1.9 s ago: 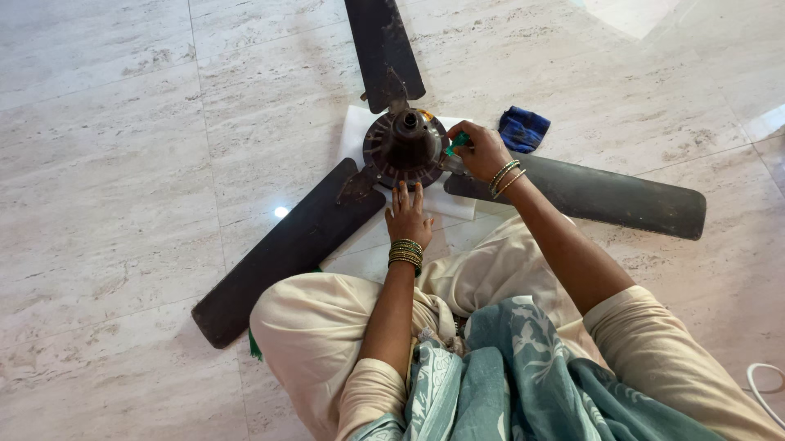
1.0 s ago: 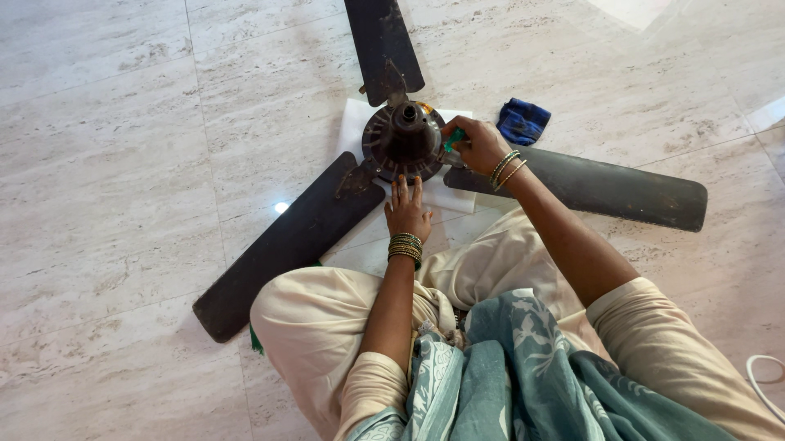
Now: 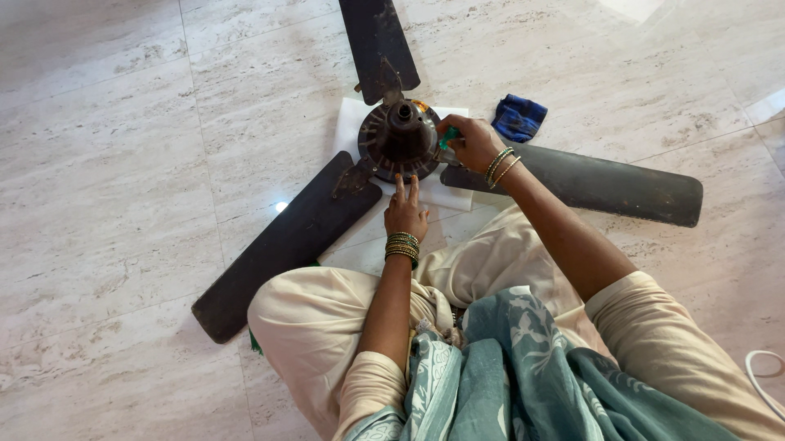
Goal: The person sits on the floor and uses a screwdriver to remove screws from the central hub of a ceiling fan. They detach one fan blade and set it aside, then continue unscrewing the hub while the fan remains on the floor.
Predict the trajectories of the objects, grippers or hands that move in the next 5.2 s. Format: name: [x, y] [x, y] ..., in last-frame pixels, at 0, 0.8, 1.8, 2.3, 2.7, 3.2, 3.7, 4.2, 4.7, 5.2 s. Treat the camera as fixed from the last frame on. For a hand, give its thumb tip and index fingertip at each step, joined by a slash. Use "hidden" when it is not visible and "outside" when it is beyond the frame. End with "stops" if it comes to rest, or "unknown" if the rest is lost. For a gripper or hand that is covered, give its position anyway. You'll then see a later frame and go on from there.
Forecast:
green-handled screwdriver: [446, 138] [433, 157] [409, 179] [410, 180] [411, 179] [412, 179] [412, 180] [413, 180] [411, 184] [416, 189]
left hand: [425, 213]/[413, 174] [431, 195]/[402, 166] [413, 194]/[411, 187] [414, 194]/[412, 187] [413, 194]/[412, 188] [415, 194]/[413, 188] [415, 195]/[413, 188] [415, 195]/[413, 189] [414, 198]/[412, 192] [416, 202]/[413, 196]
right hand: [451, 144]/[439, 130] [433, 152]/[431, 134] [433, 157]/[430, 153] [434, 155]/[427, 153] [435, 152]/[428, 150] [441, 155]/[427, 148] [436, 157]/[429, 153] [437, 154]/[425, 146] [439, 167]/[431, 163] [530, 162]/[530, 153]

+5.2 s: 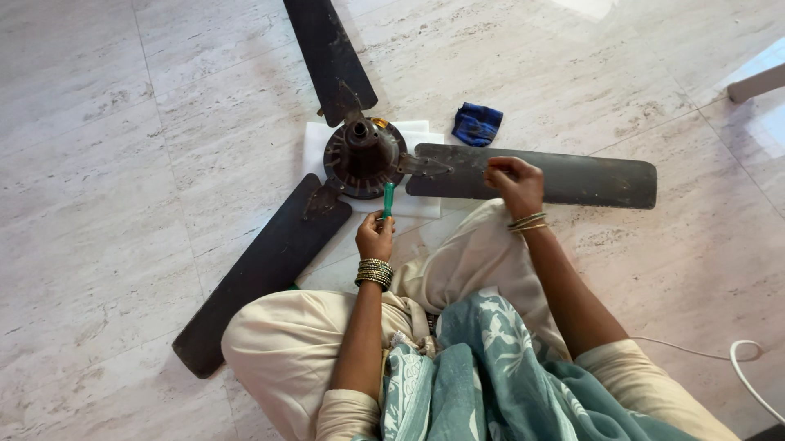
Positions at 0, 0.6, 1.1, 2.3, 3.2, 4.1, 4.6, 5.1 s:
green-handled screwdriver: [388, 205] [358, 214] [379, 211] [419, 136] [403, 142] [408, 133] [404, 140] [405, 142]
left hand: [390, 217]/[386, 212] [368, 219]/[366, 216] [387, 222]/[382, 215] [411, 233]/[384, 197] stops
right hand: [492, 170]/[491, 161] [405, 238]/[397, 235] [391, 216]/[393, 205] [418, 143]/[412, 119] [407, 149]/[398, 137] [406, 140]/[395, 116] [398, 148]/[393, 128] [410, 146]/[394, 130]

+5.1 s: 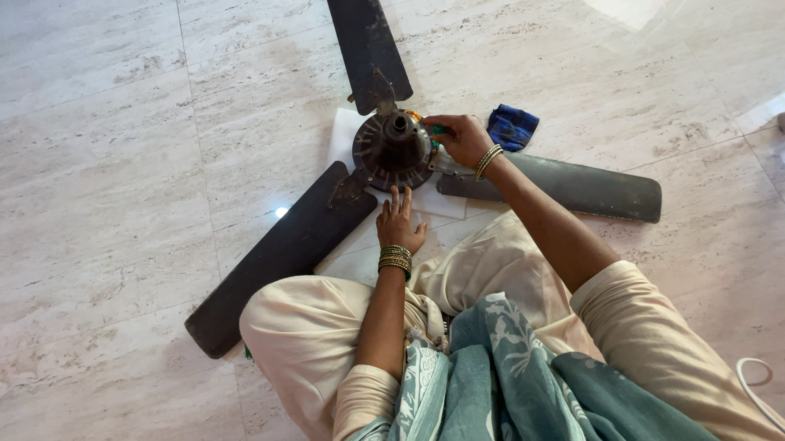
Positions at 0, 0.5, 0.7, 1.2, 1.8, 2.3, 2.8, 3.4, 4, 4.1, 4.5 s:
right hand: [440, 140]/[426, 122] [445, 130]/[442, 111] [442, 137]/[437, 123] [443, 130]/[443, 116] [440, 130]/[443, 115] [440, 128]/[443, 112] [430, 131]/[434, 117] [433, 125]/[435, 110] [440, 125]/[439, 109] [439, 124]/[442, 113] [442, 124]/[445, 111]

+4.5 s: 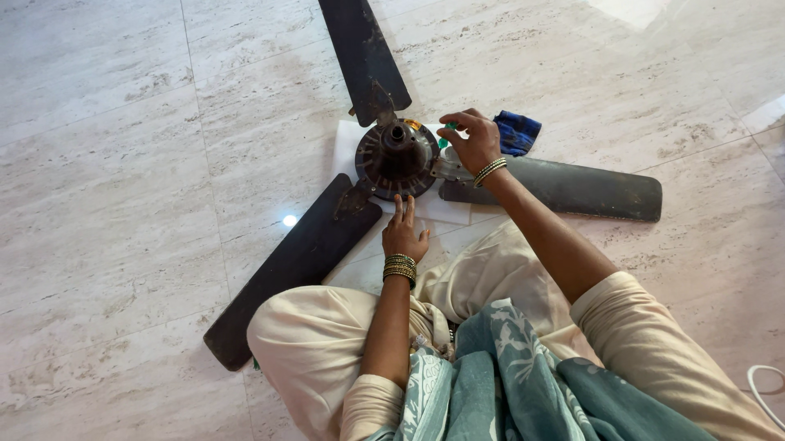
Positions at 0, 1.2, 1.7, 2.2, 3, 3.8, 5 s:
right hand: [441, 131]/[444, 119] [431, 130]/[432, 116] [439, 125]/[434, 111] [439, 127]/[440, 114] [438, 122]/[434, 108] [440, 125]/[437, 114] [463, 138]/[464, 127]

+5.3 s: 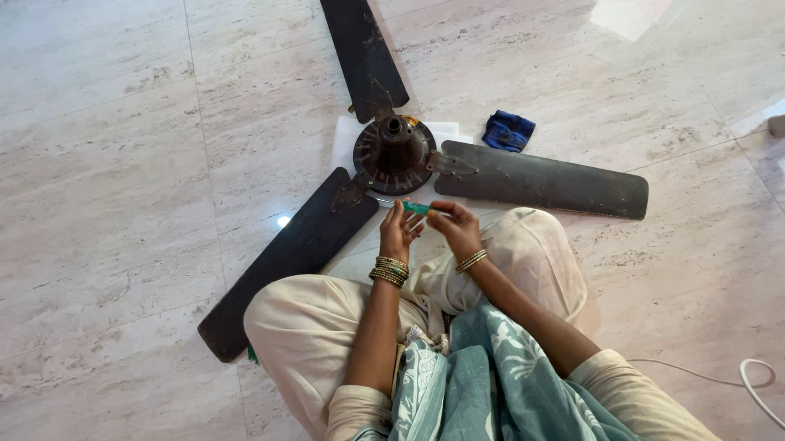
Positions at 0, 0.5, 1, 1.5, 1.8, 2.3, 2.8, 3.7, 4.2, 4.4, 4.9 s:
green-handled screwdriver: [413, 208] [385, 233] [395, 233] [394, 233] [395, 235] [392, 236] [382, 231] [391, 241] [433, 213] [449, 208] [431, 234]
dark fan blade: [541, 183] [541, 183] [541, 183] [541, 183] [541, 183] [541, 183] [541, 183] [537, 174] [541, 178] [566, 191] [619, 250]
small dark screw: hidden hidden hidden hidden hidden [410, 180] [409, 220] stops
left hand: [396, 205]/[407, 201] [375, 224]/[379, 219] [386, 223]/[390, 219] [387, 224]/[389, 219] [387, 224]/[390, 220] [383, 226]/[385, 223] [374, 219]/[375, 218] [398, 225]/[396, 226] [437, 194]/[428, 188] [455, 192]/[448, 185] [432, 215]/[434, 212]
right hand: [432, 213]/[433, 204] [437, 158]/[440, 153] [430, 157]/[428, 152] [430, 158]/[433, 153] [431, 157]/[432, 152] [415, 190]/[412, 182] [414, 220]/[411, 215] [473, 194]/[482, 153] [506, 215]/[501, 148] [531, 220]/[540, 151] [562, 269]/[572, 204]

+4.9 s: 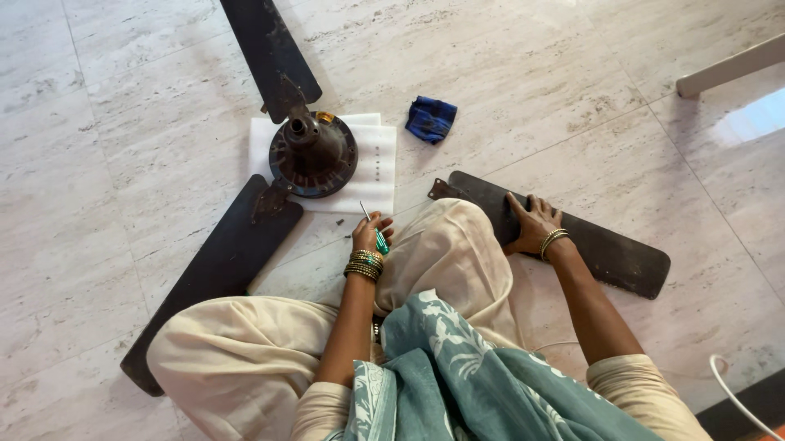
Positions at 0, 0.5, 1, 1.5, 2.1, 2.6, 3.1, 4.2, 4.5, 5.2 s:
green-handled screwdriver: [378, 235] [365, 242] [355, 239] [368, 247] [358, 228] [339, 185] [306, 168] [301, 165] [297, 174] [296, 172]
left hand: [376, 216]/[378, 213] [356, 223]/[364, 221] [345, 229]/[351, 220] [364, 229]/[368, 224] [356, 224]/[348, 221] [311, 227]/[267, 191] [300, 219]/[277, 189] [303, 222]/[279, 191] [298, 212]/[272, 188] [293, 197]/[293, 190]
right hand: [506, 258]/[510, 193] [506, 246]/[515, 189] [352, 246]/[347, 218] [365, 244]/[358, 219] [365, 240]/[358, 223] [342, 186]/[344, 172] [300, 177]/[296, 159] [287, 178]/[293, 156] [296, 180]/[285, 164] [290, 177]/[294, 169]

